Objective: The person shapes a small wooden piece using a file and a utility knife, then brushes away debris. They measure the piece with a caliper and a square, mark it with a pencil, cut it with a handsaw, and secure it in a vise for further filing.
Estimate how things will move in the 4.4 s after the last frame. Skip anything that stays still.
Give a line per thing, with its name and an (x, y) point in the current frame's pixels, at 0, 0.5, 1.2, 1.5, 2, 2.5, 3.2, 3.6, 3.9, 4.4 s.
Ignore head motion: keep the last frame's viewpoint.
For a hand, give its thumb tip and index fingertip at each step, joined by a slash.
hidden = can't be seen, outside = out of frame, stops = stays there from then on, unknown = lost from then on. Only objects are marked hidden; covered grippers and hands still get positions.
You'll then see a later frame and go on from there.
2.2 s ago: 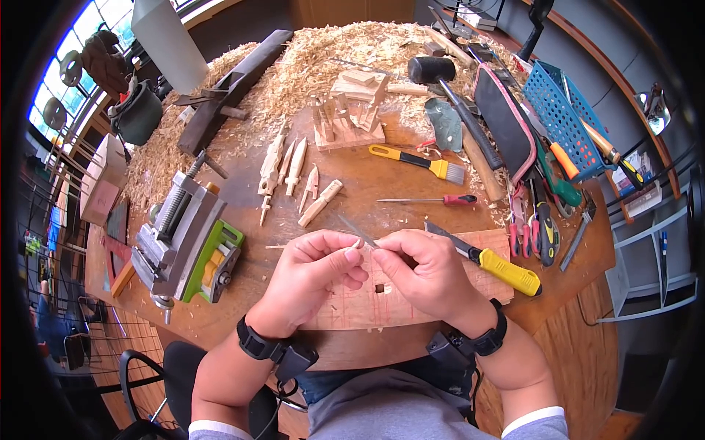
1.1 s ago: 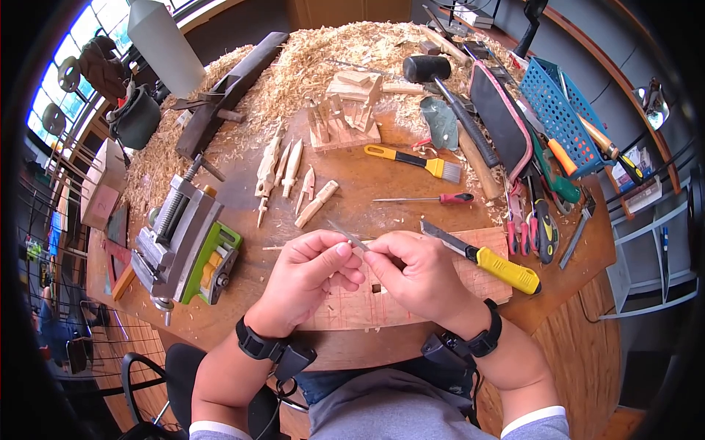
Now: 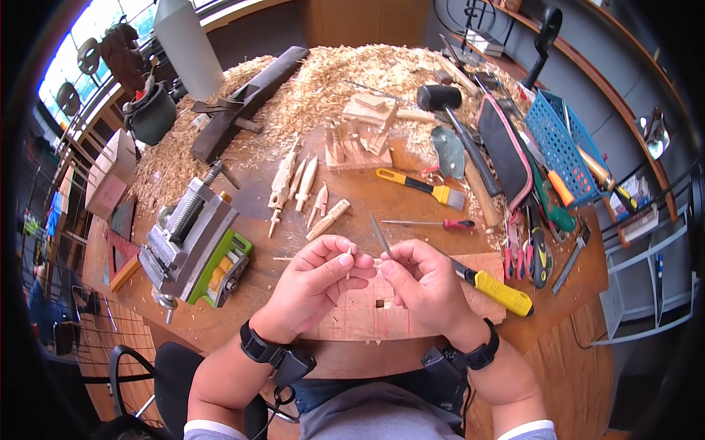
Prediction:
small pointed wooden stick: (350, 256) (356, 269) (353, 262) (348, 263) (357, 273) (354, 273) (354, 258) (360, 262) (362, 264) (352, 255)
flat needle file with red and black handle: (389, 253) (382, 269) (387, 259) (380, 266) (384, 257) (375, 265) (381, 257) (385, 264) (386, 269) (386, 258)
left hand: (342, 258)/(350, 249) (340, 264)/(346, 253) (348, 261)/(352, 250) (343, 256)/(353, 246) (352, 267)/(364, 256) (349, 265)/(361, 252) (343, 254)/(345, 237) (354, 265)/(357, 251) (357, 267)/(362, 255) (345, 259)/(358, 245)
right hand: (383, 266)/(383, 262) (366, 285)/(365, 278) (381, 279)/(374, 268) (384, 278)/(377, 257) (384, 270)/(382, 255) (380, 274)/(374, 265) (381, 269)/(374, 261) (373, 278)/(376, 273) (370, 283)/(373, 277) (388, 270)/(379, 268)

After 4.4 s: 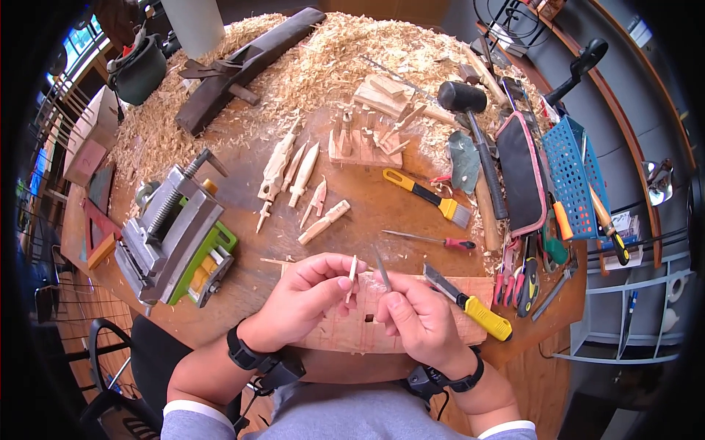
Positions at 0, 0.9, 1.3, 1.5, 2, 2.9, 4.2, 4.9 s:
small pointed wooden stick: (351, 277) (360, 291) (358, 283) (361, 287) (360, 284) (360, 287) (367, 282) (366, 281)
flat needle file with red and black handle: (387, 284) (381, 268) (381, 294) (385, 269) (373, 296) (388, 267) (397, 278) (380, 291)
left hand: (344, 282)/(359, 266) (350, 291)/(369, 277) (350, 285)/(371, 269) (352, 291)/(373, 277) (348, 287)/(369, 268) (350, 285)/(370, 275) (356, 294)/(370, 278) (355, 294)/(368, 279)
right hand: (388, 299)/(377, 291) (387, 285)/(384, 272) (391, 301)/(386, 288) (389, 292)/(387, 279) (387, 310)/(381, 298) (392, 286)/(391, 272) (397, 293)/(389, 274) (386, 300)/(381, 287)

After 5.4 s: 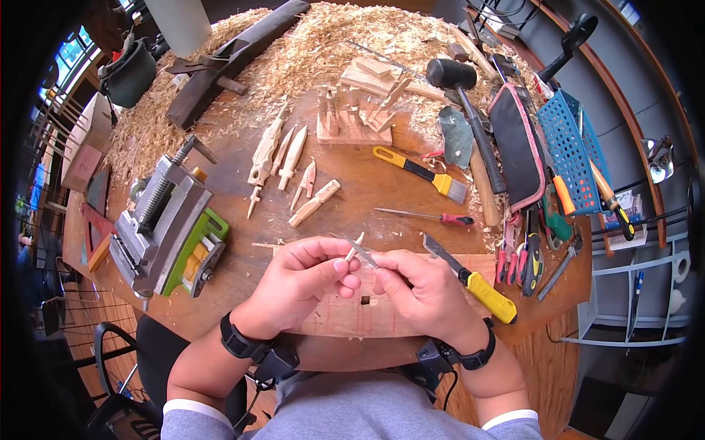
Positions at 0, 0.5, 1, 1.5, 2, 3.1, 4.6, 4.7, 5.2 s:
flat needle file with red and black handle: (373, 264) (369, 275) (364, 263) (382, 251) (375, 249) (367, 267) (376, 249) (372, 255) (365, 266)

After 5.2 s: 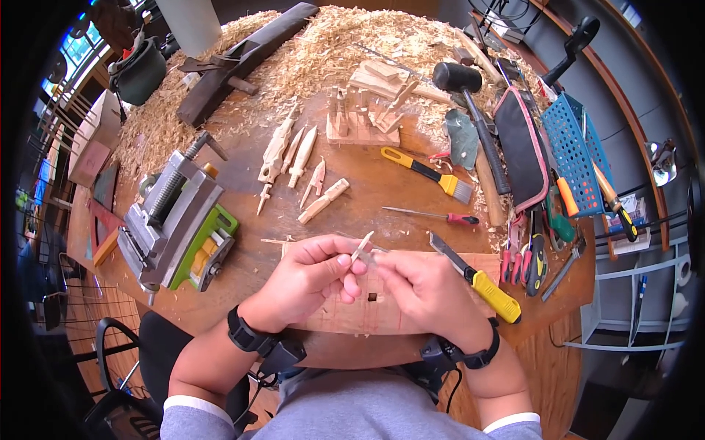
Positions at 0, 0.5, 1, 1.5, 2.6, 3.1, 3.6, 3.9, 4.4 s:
flat needle file with red and black handle: (373, 262) (392, 245) (388, 242) (380, 250) (373, 264) (373, 267) (373, 263) (390, 241) (391, 235)
right hand: (383, 271)/(378, 257) (387, 256)/(380, 243) (395, 252)/(388, 252) (386, 260)/(387, 262) (380, 271)/(380, 269) (379, 271)/(376, 267) (383, 268)/(380, 264) (393, 249)/(391, 247) (394, 244)/(391, 241)

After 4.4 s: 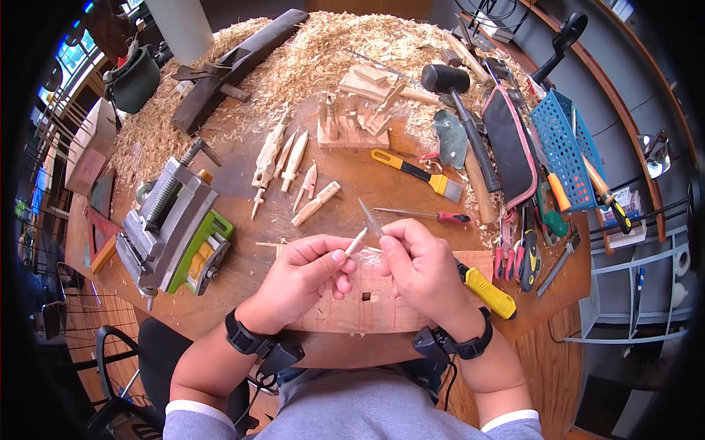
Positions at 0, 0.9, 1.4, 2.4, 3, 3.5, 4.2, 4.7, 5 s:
small pointed wooden stick: (355, 243) (358, 245) (359, 246) (371, 261) (309, 213) (303, 207) (307, 217) (312, 219) (317, 226)
flat needle file with red and black handle: (381, 234) (365, 257) (371, 253) (391, 248) (375, 256) (361, 298) (388, 294) stops
yellow and black brush: (416, 172) (416, 172) (416, 172) (416, 172) (416, 172) (416, 172) (414, 170) (463, 152) (479, 158)
left hand: (339, 255)/(355, 245) (341, 257)/(357, 247) (341, 256)/(358, 249) (352, 268)/(369, 263) (310, 226)/(315, 217) (299, 215)/(308, 206) (303, 220)/(313, 213) (308, 223)/(317, 215) (312, 225)/(321, 220)
right hand: (385, 242)/(382, 240) (372, 261)/(370, 261) (372, 263)/(371, 265) (377, 252)/(376, 248) (382, 280)/(376, 267) (371, 306)/(374, 292) (424, 174)/(423, 169) (453, 162)/(456, 165) (468, 158)/(465, 163)

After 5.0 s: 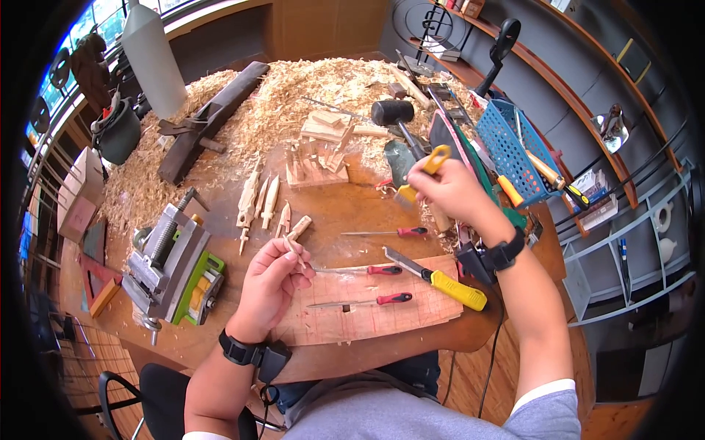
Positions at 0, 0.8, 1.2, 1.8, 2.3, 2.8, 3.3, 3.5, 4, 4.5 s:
small pointed wooden stick: (295, 251) (311, 255) (297, 248) (276, 250) (263, 243) (273, 246) (267, 244) (272, 246) (287, 252) (290, 256)
yellow and black brush: (423, 176) (347, 202) (359, 207) (332, 235) (359, 238) (373, 241) (323, 236) (358, 228) (370, 233) (373, 194)
slim needle file with red and black handle: (355, 269) (355, 269) (355, 269) (355, 269) (355, 269) (390, 275) (392, 268) stops
left hand: (292, 250)/(298, 245) (309, 272)/(317, 238) (300, 261)/(306, 241) (271, 242)/(278, 245) (258, 236)/(266, 236) (267, 240)/(275, 240) (262, 239)/(270, 238) (266, 240)/(274, 239) (282, 246)/(289, 245) (284, 248)/(290, 247)
right hand: (412, 178)/(411, 183) (332, 226)/(328, 219) (334, 222)/(333, 222) (318, 240)/(315, 242) (345, 242)/(350, 244) (364, 247)/(368, 244) (316, 242)/(318, 244) (347, 226)/(352, 230) (365, 231)/(368, 234) (361, 199)/(364, 199)

